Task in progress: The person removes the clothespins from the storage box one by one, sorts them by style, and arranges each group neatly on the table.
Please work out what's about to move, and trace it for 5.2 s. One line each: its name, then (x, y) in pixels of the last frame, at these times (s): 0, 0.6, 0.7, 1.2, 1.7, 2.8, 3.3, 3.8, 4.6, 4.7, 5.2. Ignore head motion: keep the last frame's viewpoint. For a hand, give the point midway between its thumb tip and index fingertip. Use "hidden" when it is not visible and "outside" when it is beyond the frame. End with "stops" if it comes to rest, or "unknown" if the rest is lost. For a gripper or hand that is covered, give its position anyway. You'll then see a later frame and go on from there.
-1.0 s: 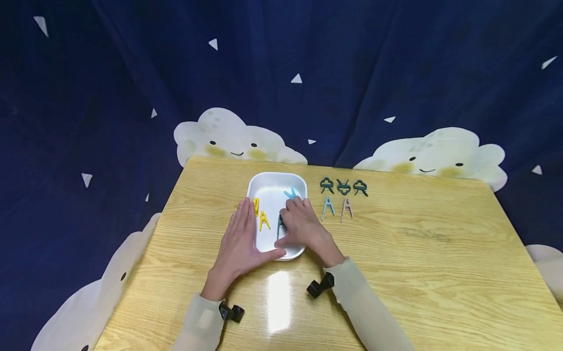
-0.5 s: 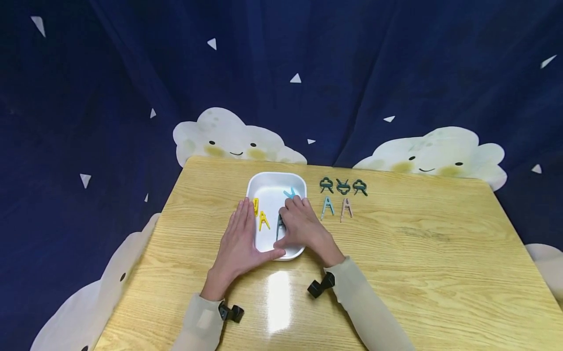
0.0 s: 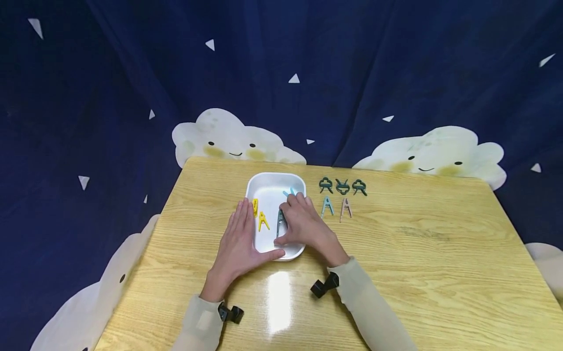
dark teal clothespin: (281, 220) (287, 216) (289, 215) (297, 213) (307, 211) (345, 209) (360, 210) stops
right hand: (281, 229) (287, 225) (288, 224) (295, 219) (304, 216) (344, 213) (358, 212) (359, 212) (360, 212) stops

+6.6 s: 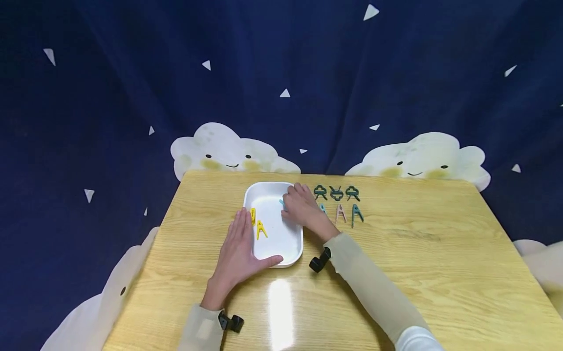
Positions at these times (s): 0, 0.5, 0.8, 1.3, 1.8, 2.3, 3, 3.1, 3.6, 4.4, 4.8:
yellow clothespin: (253, 215) (253, 215) (253, 215) (255, 220) (267, 223) (268, 222) (268, 220) (269, 220) (270, 222) (277, 224) (280, 225)
light blue clothespin: (282, 203) (272, 205) (265, 206) (270, 213) (274, 220) stops
right hand: (289, 209) (279, 213) (271, 229) (262, 221) (272, 224) (273, 226) (273, 224) (273, 222) (275, 224) (281, 226) (284, 227)

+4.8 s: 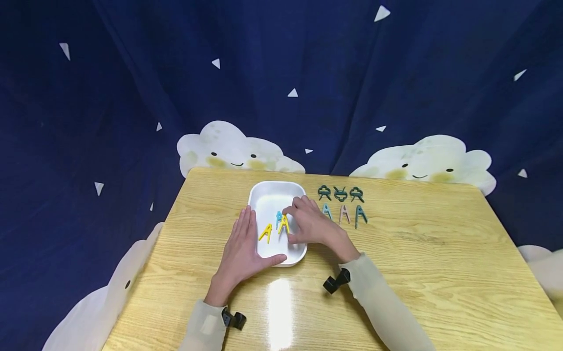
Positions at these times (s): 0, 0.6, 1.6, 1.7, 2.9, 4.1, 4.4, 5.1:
yellow clothespin: (284, 224) (293, 223) (314, 220) (317, 221) (329, 235) stops
right hand: (288, 226) (297, 225) (317, 222) (321, 223) (331, 237) (324, 229) (313, 227) (291, 227)

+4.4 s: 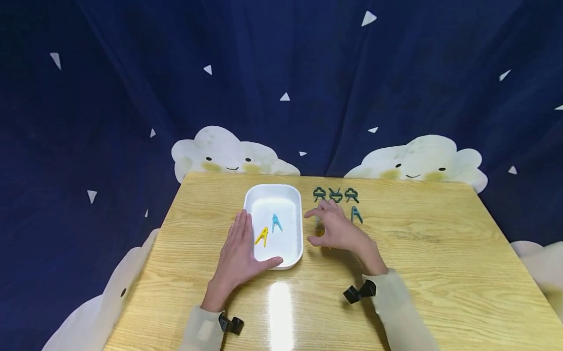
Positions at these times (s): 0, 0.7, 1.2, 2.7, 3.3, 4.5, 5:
right hand: (308, 229) (286, 229) (282, 226) stops

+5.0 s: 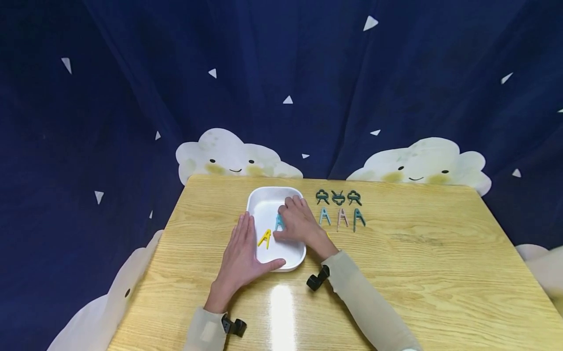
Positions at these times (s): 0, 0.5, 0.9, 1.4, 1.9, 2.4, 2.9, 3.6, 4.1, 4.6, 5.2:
light blue clothespin: (280, 222) (283, 221) (287, 222) (291, 219) (299, 218) (308, 219) (319, 223) (330, 231) (341, 236) stops
right hand: (281, 226) (283, 225) (286, 224) (292, 222) (300, 220) (308, 220) (319, 225) (330, 233) (341, 239) stops

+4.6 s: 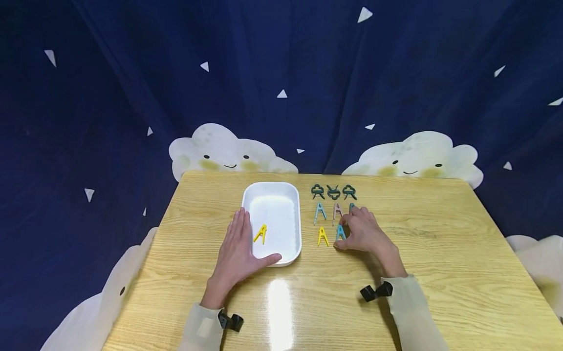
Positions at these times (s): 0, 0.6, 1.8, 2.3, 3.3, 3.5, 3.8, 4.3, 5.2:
right hand: (340, 236) (340, 236) (340, 233) (329, 228) (290, 230) (282, 233) (275, 234) (269, 238) (267, 238)

